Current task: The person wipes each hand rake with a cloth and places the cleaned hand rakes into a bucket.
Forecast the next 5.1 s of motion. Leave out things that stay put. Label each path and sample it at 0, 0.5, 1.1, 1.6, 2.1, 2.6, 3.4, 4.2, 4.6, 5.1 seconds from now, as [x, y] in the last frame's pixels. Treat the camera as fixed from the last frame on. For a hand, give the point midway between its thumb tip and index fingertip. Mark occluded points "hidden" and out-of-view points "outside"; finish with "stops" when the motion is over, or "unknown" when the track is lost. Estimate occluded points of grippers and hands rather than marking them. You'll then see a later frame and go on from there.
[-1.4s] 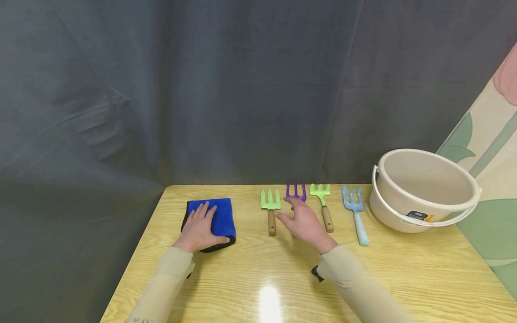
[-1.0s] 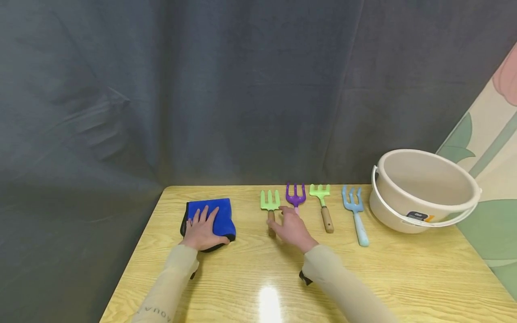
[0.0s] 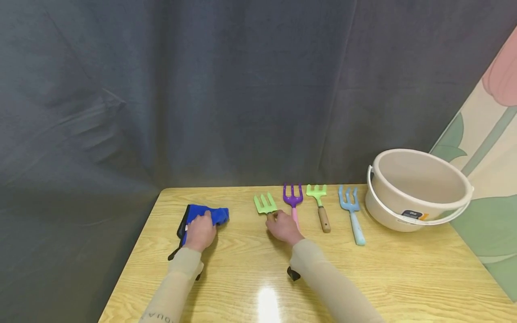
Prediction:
blue cloth with black edging: [202, 218] [209, 219] [207, 200] [223, 183] [255, 195] [258, 200] [267, 196] [252, 188] [254, 194] [273, 209]
left hand: [218, 220] [214, 220] [207, 200] [223, 183] [264, 197] [271, 203] [277, 201] [258, 188] [262, 191] [289, 217]

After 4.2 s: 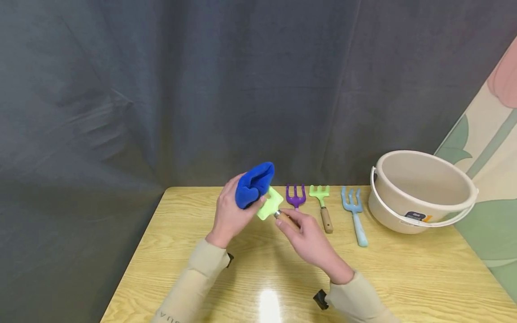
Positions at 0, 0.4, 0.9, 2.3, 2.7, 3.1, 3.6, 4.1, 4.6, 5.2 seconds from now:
blue cloth with black edging: [254, 185] [257, 190] [276, 205] [263, 192] [265, 196] [277, 204] [265, 193] [262, 188] [281, 205] [276, 197]
left hand: [261, 187] [265, 190] [291, 215] [274, 199] [277, 205] [292, 217] [273, 200] [271, 193] [295, 215] [288, 207]
right hand: [283, 215] [283, 214] [288, 215] [285, 216] [285, 217] [289, 218] [286, 217] [289, 215] [292, 220] [288, 216]

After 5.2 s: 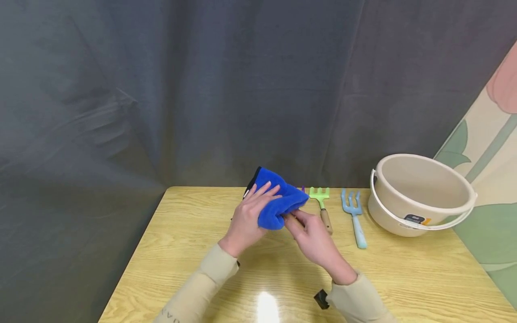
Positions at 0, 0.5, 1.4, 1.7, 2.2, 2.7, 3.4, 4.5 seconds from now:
blue cloth with black edging: [277, 197] [249, 188] [251, 193] [257, 197] [265, 203] [248, 184] [254, 188] [257, 194]
green long-tined hand rake with wooden handle: hidden [277, 213] [282, 211] [285, 206] [285, 202] [283, 215] [282, 212] [281, 211]
left hand: [288, 207] [252, 187] [260, 190] [266, 202] [279, 209] [260, 190] [266, 196] [260, 181]
right hand: [288, 216] [287, 217] [289, 215] [294, 222] [294, 218] [293, 231] stops

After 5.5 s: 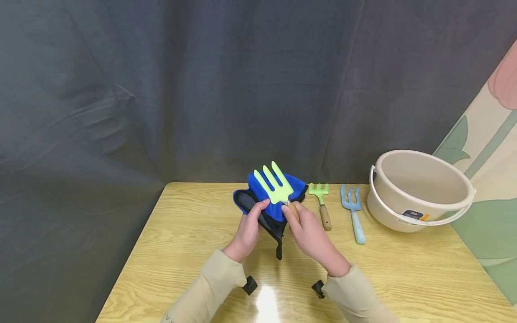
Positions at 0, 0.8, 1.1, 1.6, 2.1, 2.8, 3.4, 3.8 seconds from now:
blue cloth with black edging: [267, 201] [247, 183] [244, 181] [266, 202] [259, 195] [229, 175] stops
green long-tined hand rake with wooden handle: [284, 197] [279, 210] [278, 211] [282, 198] [280, 201] [293, 207] [317, 195] [335, 190]
left hand: [276, 196] [252, 178] [249, 179] [272, 196] [266, 188] [230, 172] stops
right hand: [294, 215] [291, 226] [289, 229] [292, 217] [290, 218] [303, 224] [324, 212] [344, 207]

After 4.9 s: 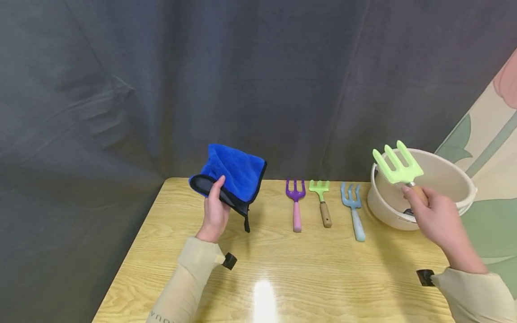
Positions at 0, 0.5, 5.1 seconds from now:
green long-tined hand rake with wooden handle: [407, 179] [438, 179] hidden
right hand: [420, 199] [452, 200] unknown

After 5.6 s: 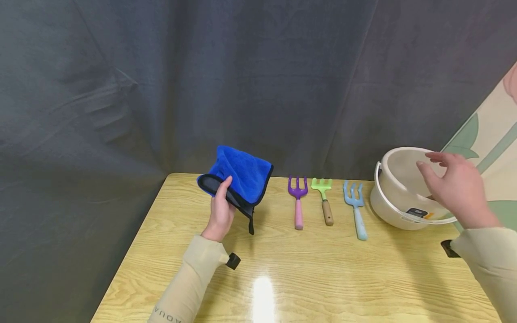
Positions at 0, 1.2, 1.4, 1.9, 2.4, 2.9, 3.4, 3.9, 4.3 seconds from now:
light blue hand rake: [356, 207] [356, 207] [356, 207] [355, 207] [358, 207] [355, 203] [353, 198] [348, 194] [348, 192]
right hand: [430, 160] [357, 199] [362, 211] [366, 221] [365, 221] [361, 217] [357, 211] [353, 207] [350, 205]

